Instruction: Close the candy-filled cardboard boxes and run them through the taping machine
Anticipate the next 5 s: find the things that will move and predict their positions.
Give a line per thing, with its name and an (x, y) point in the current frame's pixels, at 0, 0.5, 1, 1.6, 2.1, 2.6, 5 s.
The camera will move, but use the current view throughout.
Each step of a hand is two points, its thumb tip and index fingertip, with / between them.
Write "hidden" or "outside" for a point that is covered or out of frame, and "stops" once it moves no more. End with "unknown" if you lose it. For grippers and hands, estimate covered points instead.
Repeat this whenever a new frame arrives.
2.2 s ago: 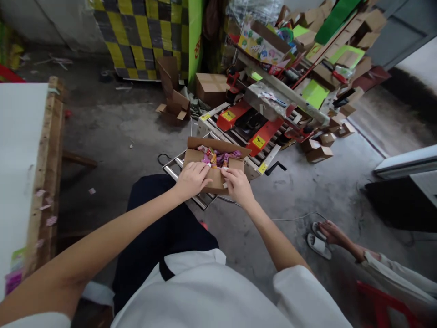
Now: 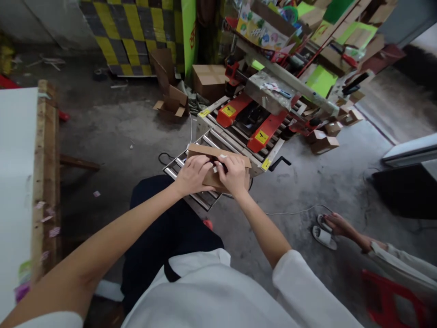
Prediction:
candy-filled cardboard box: (217, 169) (218, 167) (220, 166) (222, 165) (238, 129) (246, 120) hidden
left hand: (214, 186)/(213, 163) (213, 182)/(214, 151) (209, 159)/(213, 154) (213, 163)/(217, 154) (155, 178)/(155, 173) (147, 199)/(148, 189) unknown
right hand: (217, 162)/(217, 161) (217, 175)/(222, 159) (226, 163)/(231, 150) (203, 194)/(213, 164) (228, 134)/(238, 118) (185, 202)/(184, 187) unknown

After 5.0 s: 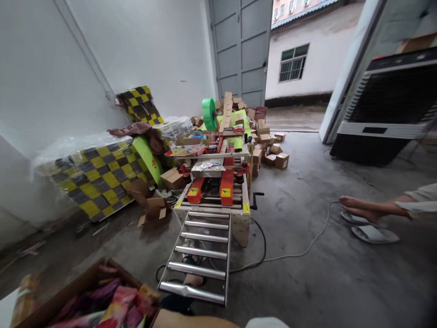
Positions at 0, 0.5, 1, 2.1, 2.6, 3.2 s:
candy-filled cardboard box: hidden (174, 248) (198, 244) (200, 242) (203, 240) (206, 238)

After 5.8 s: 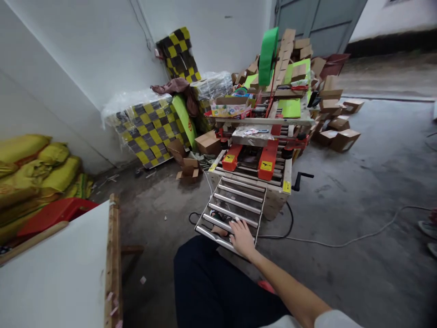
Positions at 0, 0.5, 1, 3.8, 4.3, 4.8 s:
candy-filled cardboard box: hidden hidden outside hidden (187, 229) (230, 209)

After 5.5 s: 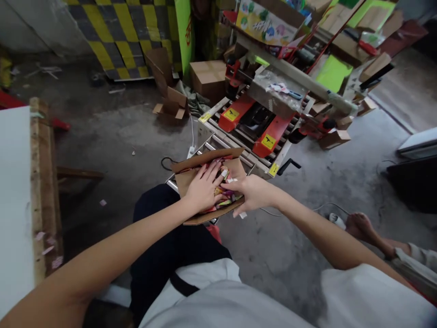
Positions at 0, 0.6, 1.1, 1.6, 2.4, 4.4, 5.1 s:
candy-filled cardboard box: (210, 185) (210, 178) (219, 180) (220, 181) (225, 180) hidden hidden
left hand: (225, 193)/(225, 169) (217, 186)/(223, 167) (224, 183)/(230, 171) (220, 145)/(229, 154) (224, 166)/(229, 154) unknown
right hand: (233, 213)/(219, 187) (227, 190)/(227, 171) (226, 170)/(228, 156) (221, 174)/(218, 162) (235, 168)/(235, 153) (184, 207)/(183, 198) (20, 273)/outside

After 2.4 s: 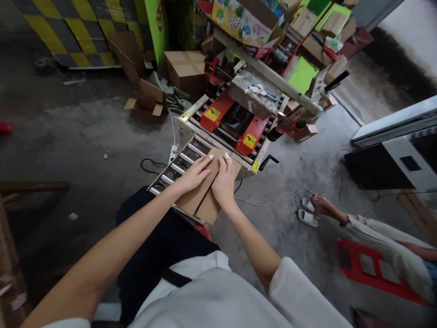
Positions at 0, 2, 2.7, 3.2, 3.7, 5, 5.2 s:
candy-filled cardboard box: hidden hidden hidden (181, 187) (197, 209) (185, 197) (183, 199)
right hand: (219, 173)/(218, 157) (170, 217)/(168, 207) outside (176, 221)/(175, 219) (242, 213)/(242, 204) (207, 225)/(204, 205) (203, 211)/(205, 198)

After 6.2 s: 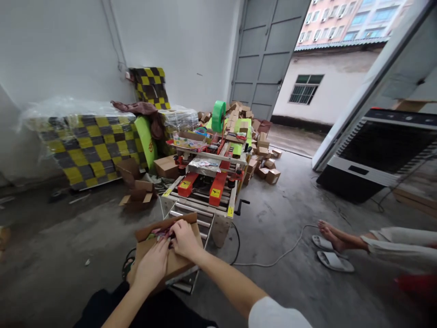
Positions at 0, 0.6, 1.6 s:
candy-filled cardboard box: (165, 251) (167, 257) (176, 241)
left hand: (164, 252)/(170, 241) (165, 254)/(174, 246) (178, 261)/(172, 233)
right hand: (172, 240)/(169, 233) (174, 243)/(176, 242) (192, 216)/(197, 207)

